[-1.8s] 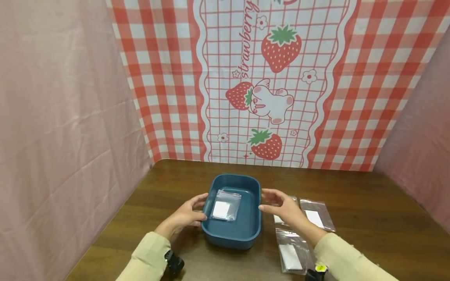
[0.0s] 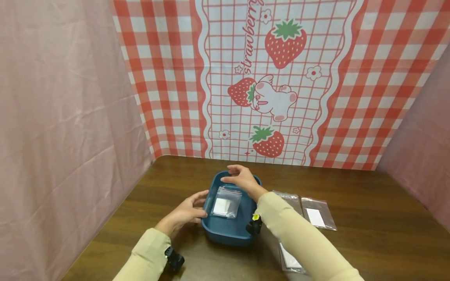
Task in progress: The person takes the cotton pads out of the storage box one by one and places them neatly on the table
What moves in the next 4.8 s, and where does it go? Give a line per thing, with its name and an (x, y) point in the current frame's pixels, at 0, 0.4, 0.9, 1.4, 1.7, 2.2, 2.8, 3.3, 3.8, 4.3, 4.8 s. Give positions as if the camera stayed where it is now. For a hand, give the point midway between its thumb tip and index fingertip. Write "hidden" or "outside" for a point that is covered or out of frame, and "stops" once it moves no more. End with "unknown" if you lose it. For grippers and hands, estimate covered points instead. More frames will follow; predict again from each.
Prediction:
clear zip bag with white cotton pad: (226, 203) (226, 203) (224, 204) (223, 202) (222, 201) (223, 197) (224, 197) (228, 205) (243, 217) (269, 230) (302, 243)
right hand: (228, 172) (223, 183) (222, 199) (223, 203) (222, 202) (222, 196) (224, 195) (227, 203) (241, 215) (265, 228) (297, 241)

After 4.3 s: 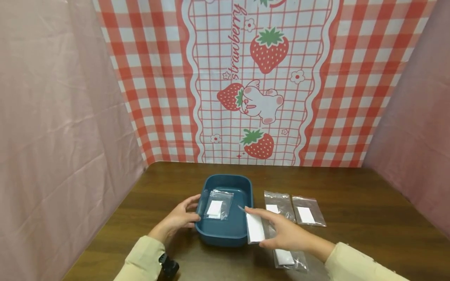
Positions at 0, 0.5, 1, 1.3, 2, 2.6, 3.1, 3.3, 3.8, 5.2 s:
clear zip bag with white cotton pad: (258, 226) (290, 238) (317, 245) (322, 248) (318, 251) (312, 248) stops
right hand: (256, 226) (286, 236) (312, 243) (319, 247) (318, 253) (312, 243) (297, 227) (291, 221) (275, 210) (238, 182)

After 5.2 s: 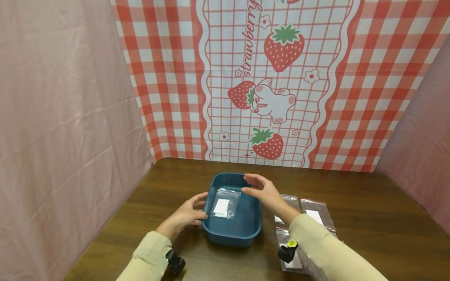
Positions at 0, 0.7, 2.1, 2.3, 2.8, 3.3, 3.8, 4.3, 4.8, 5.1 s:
clear zip bag with white cotton pad: (225, 203) (225, 203) (223, 202) (223, 201) (225, 193) (234, 196) (250, 206) (279, 212) (311, 223) (330, 229)
right hand: (247, 182) (230, 175) (227, 204) (227, 202) (229, 194) (236, 195) (251, 203) (280, 210) (310, 222) (329, 227)

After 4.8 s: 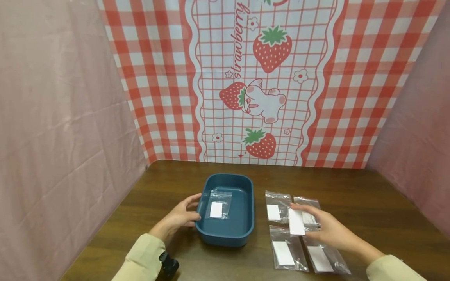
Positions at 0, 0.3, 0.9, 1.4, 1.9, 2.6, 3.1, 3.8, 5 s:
clear zip bag with white cotton pad: (300, 220) (319, 225) (339, 219) (339, 216) stops
right hand: (300, 219) (319, 224) (340, 219) (342, 215) (340, 218) (331, 212) (316, 208) (284, 202) (236, 182)

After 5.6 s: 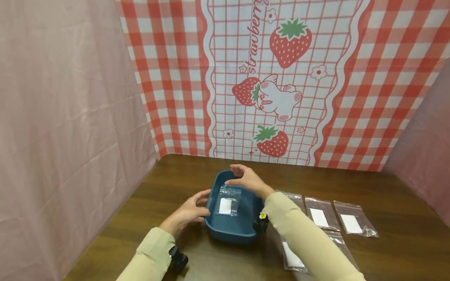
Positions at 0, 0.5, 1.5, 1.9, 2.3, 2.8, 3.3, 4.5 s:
clear zip bag with white cotton pad: (229, 201) (226, 201) (227, 197) (226, 192) (234, 192) (256, 197) (290, 209) (374, 257)
right hand: (232, 175) (228, 197) (232, 198) (231, 192) (238, 192) (260, 198) (293, 208) (375, 253)

